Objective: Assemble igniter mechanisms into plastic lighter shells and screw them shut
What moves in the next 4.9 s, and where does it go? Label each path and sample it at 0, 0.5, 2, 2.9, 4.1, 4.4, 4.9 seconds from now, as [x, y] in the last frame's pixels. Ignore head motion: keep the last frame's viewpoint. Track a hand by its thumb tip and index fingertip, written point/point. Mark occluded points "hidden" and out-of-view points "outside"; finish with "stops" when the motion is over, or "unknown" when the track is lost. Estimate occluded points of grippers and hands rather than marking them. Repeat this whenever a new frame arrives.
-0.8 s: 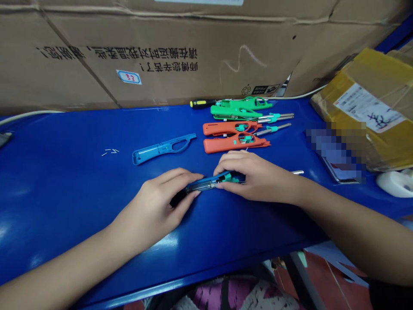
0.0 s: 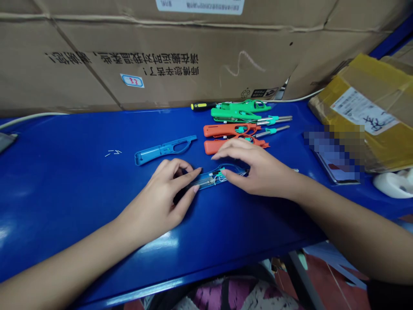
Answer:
blue lighter shell with igniter mechanism: [221, 177] [224, 173] [212, 171] [212, 170] [219, 178] stops
left hand: [197, 189]/[206, 171] [196, 190]/[211, 177] [180, 187]/[191, 174] [182, 187]/[192, 174] [213, 181]/[217, 179] [213, 183]/[219, 182] [213, 186]/[222, 181]
right hand: [225, 171]/[212, 163] [251, 171]/[248, 167] [244, 165]/[242, 172] [239, 165]/[239, 172] [228, 176]/[221, 181] [231, 179]/[224, 181] [227, 179]/[228, 179]

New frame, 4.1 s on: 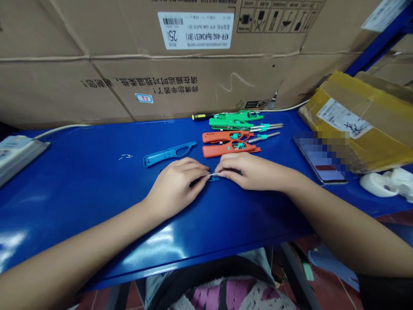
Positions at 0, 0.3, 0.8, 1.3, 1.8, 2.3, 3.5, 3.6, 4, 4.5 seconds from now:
blue lighter shell with igniter mechanism: [213, 176] [214, 176] [213, 176] [213, 176] [212, 175] [212, 175] [205, 174] stops
left hand: [208, 178]/[212, 177] [208, 179]/[213, 179] [207, 182]/[215, 178] [209, 180]/[214, 178] [208, 179]/[214, 176] [208, 179]/[215, 176] [198, 182]/[202, 167] stops
right hand: [220, 174]/[215, 179] [223, 176]/[218, 178] [220, 177]/[221, 177] [223, 179]/[223, 179] [219, 177]/[219, 176] [219, 171]/[223, 175] [211, 177]/[213, 175] [210, 178]/[212, 175] stops

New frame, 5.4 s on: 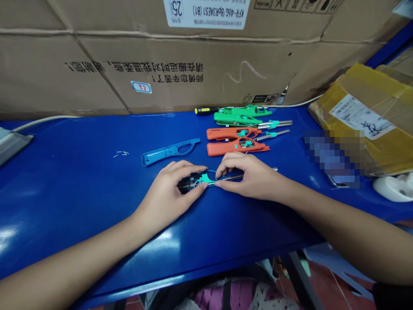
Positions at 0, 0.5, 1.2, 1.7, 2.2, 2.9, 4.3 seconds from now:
right hand: [219, 182]/[217, 180] [218, 183]/[217, 181] [219, 184]/[217, 181] [227, 176]/[230, 177] [229, 179]/[231, 181] [219, 184]/[221, 178] [221, 183]/[216, 173]

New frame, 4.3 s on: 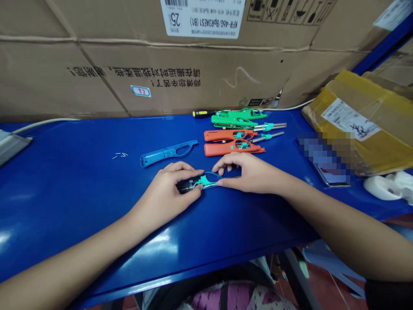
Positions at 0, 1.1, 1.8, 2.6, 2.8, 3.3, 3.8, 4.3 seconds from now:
right hand: [218, 183]/[213, 174] [214, 185]/[210, 178] [213, 186]/[211, 177] [216, 184]/[209, 179] [215, 185]/[209, 180] [216, 184]/[209, 180] [217, 186]/[212, 178] [222, 183]/[220, 185]

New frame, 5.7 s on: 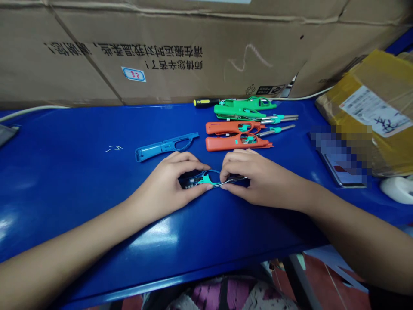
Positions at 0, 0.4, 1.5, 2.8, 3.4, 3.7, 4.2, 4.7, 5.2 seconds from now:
left hand: [212, 185]/[213, 171] [210, 185]/[212, 172] [208, 185]/[215, 171] [204, 183]/[216, 170] [201, 181]/[215, 171] [202, 182]/[208, 175] [205, 189]/[207, 188] stops
right hand: [225, 184]/[225, 185] [227, 182]/[225, 187] [220, 186]/[223, 174] [221, 182]/[217, 175] [222, 181]/[217, 178] [220, 182]/[220, 182] [222, 181]/[220, 184] [222, 187]/[219, 187] [222, 185]/[219, 190]

